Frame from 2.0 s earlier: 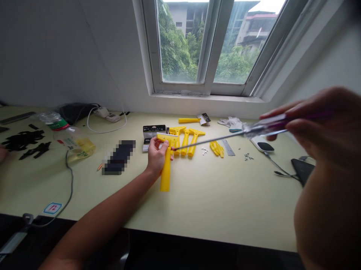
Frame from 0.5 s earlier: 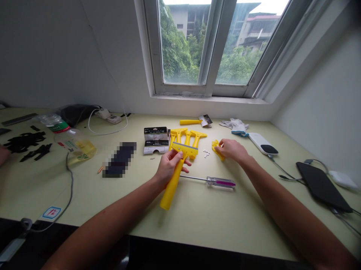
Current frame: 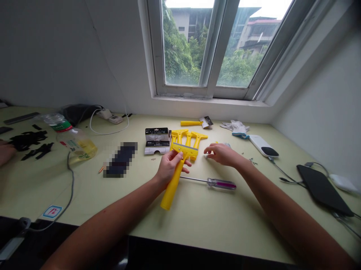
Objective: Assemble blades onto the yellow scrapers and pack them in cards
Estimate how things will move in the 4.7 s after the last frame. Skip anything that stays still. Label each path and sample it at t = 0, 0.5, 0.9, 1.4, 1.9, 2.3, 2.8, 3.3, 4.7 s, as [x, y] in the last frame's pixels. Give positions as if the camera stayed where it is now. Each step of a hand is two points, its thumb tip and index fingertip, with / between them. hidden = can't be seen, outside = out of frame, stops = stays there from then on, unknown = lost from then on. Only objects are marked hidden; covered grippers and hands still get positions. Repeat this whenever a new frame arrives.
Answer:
yellow scraper with blade: [175, 176] [177, 178] [178, 178] [179, 177] [181, 177] [179, 190] [178, 195] [194, 164] [179, 175]
left hand: [185, 152]/[186, 152] [187, 154]/[188, 153] [187, 155]/[189, 154] [185, 154]/[188, 152] [195, 164]/[187, 154] [199, 169]/[193, 162] [199, 172]/[195, 164] [195, 169]/[189, 151] [192, 157]/[193, 160]
right hand: [209, 155]/[205, 156] [209, 155]/[208, 157] [204, 150]/[203, 150] [202, 151]/[201, 154] [203, 150]/[201, 149] [194, 156]/[193, 159] [192, 158]/[189, 152] [192, 154]/[190, 151] [237, 150]/[236, 152]

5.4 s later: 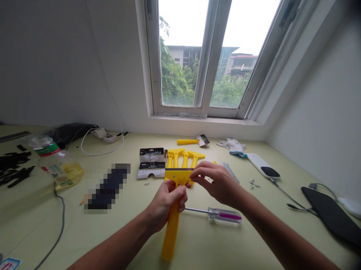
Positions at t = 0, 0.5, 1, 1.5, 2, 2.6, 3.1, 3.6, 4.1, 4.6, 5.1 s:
yellow scraper with blade: [174, 210] [174, 211] [169, 206] [170, 207] [173, 215] [171, 214] [173, 212] [170, 210] [170, 207] [168, 204] [167, 203]
purple-handled screwdriver: [212, 213] [212, 213] [212, 214] [272, 162] [249, 156] [241, 157] [242, 168] [225, 159] [224, 160] [222, 160] [223, 163]
left hand: [187, 187]/[189, 188] [189, 190]/[191, 191] [181, 182]/[182, 181] [184, 185]/[185, 182] [188, 190]/[188, 188] [188, 191]/[188, 188] [188, 190]/[186, 187] [184, 185]/[181, 184] [183, 181]/[180, 180] [179, 179]/[176, 177] [179, 178]/[176, 178]
right hand: [194, 179]/[192, 182] [192, 179]/[193, 169] [224, 219]/[221, 208] [285, 149]/[280, 141] [268, 145]/[265, 137] [264, 147]/[255, 135] [230, 163]/[267, 133] [240, 156]/[253, 128] unknown

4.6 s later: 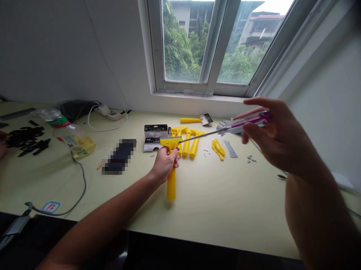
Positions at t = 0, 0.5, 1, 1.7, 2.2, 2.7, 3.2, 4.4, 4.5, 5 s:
yellow scraper with blade: [171, 170] [171, 169] [172, 170] [172, 170] [171, 169] [171, 165] [172, 166] [162, 157] [164, 158] [168, 164]
purple-handled screwdriver: [226, 130] [226, 132] [226, 131] [227, 131] [227, 129] [224, 128] [226, 128] [217, 162] [217, 170] [211, 173]
left hand: [182, 150]/[179, 149] [182, 150]/[179, 149] [182, 151]/[180, 150] [183, 151]/[181, 151] [183, 152]/[180, 151] [182, 148]/[179, 148] [183, 147]/[180, 148] [168, 137]/[165, 139] [167, 139]/[167, 140] [172, 142]/[176, 147]
right hand: [242, 127]/[244, 104] [238, 132]/[243, 107] [238, 136]/[243, 112] [238, 134]/[245, 107] [239, 130]/[241, 106] [236, 131]/[240, 106] [239, 128]/[242, 106] [229, 163]/[233, 161] [229, 171]/[233, 169] [226, 166]/[224, 166]

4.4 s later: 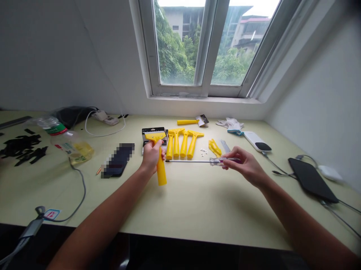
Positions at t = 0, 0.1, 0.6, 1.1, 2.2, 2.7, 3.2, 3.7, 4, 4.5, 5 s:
yellow scraper with blade: [160, 159] [162, 160] [166, 165] [168, 163] [156, 136] [162, 126] [159, 125] [162, 127] [162, 127] [175, 131] [198, 147]
purple-handled screwdriver: [213, 161] [214, 169] [208, 173] stops
black and white packaging card: [152, 130] [152, 130] [152, 130] [152, 130] [184, 121] [178, 152] [180, 152] [182, 150] [178, 153] [181, 147] [192, 136]
left hand: [165, 139]/[162, 141] [164, 141]/[164, 142] [169, 144]/[174, 148] [171, 143]/[167, 143] [156, 118]/[154, 122] [158, 107]/[155, 112] [155, 109]/[152, 111] [152, 110]/[151, 115] [149, 108]/[150, 115] [174, 117]/[172, 121] [187, 124]/[189, 126]
right hand: [224, 162]/[228, 160] [225, 169]/[229, 167] [222, 165]/[221, 164] [202, 125]/[202, 126] [196, 123]/[198, 123] [188, 148]/[184, 145] [189, 147]/[187, 147] [190, 140]/[185, 137] [188, 143]/[185, 143] [190, 138]/[192, 139] [202, 129]/[204, 130]

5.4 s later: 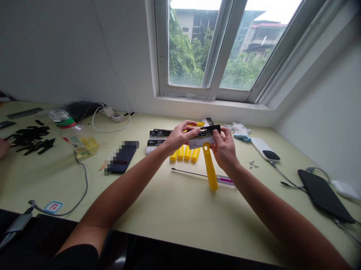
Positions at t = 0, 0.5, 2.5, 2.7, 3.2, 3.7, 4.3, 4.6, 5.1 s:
yellow scraper with blade: [208, 159] [185, 176] [198, 126] stops
black and white packaging card: [202, 137] [196, 149] [212, 125] stops
yellow scraper handle: [195, 154] [195, 154] [195, 154] [195, 154] [195, 154] [195, 154] [195, 154] [195, 154] [203, 141]
small yellow clamp plate: hidden hidden hidden hidden hidden [220, 150] [224, 140] [217, 146] [220, 141]
left hand: [200, 129]/[199, 125] [196, 137]/[197, 136] unknown
right hand: [214, 130]/[217, 131] [205, 148]/[203, 151] [211, 146]/[209, 146] [212, 154]/[209, 154] [225, 152]/[221, 153] [223, 152]/[225, 153] [230, 147]/[228, 147] [223, 151]/[222, 151] [225, 149]/[224, 143]

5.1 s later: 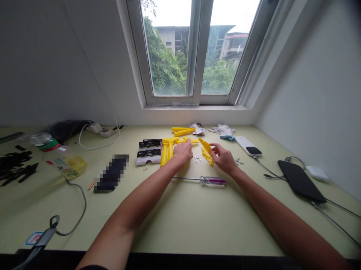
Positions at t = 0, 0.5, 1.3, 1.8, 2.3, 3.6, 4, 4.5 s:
yellow scraper handle: [187, 147] [167, 174] [168, 183] [168, 182] [169, 186] [173, 200] [171, 206] [169, 209]
small yellow clamp plate: [205, 144] [206, 152] [207, 153] [207, 153] [207, 153] hidden hidden hidden
metal scraper blade: hidden hidden hidden [220, 153] [220, 147] [192, 174] [191, 177] [189, 179]
left hand: [191, 150]/[189, 143] [174, 158]/[177, 154] [171, 166]/[173, 164] [173, 166]/[173, 165] [176, 169]/[177, 166] [184, 187]/[191, 177] [186, 184]/[190, 177] [186, 184]/[189, 179]
right hand: [210, 151]/[209, 146] [208, 150]/[207, 150] [209, 148]/[211, 150] [220, 155]/[220, 147] [216, 147]/[222, 149] [190, 178]/[191, 176] [189, 180]/[188, 178] [187, 183]/[187, 177]

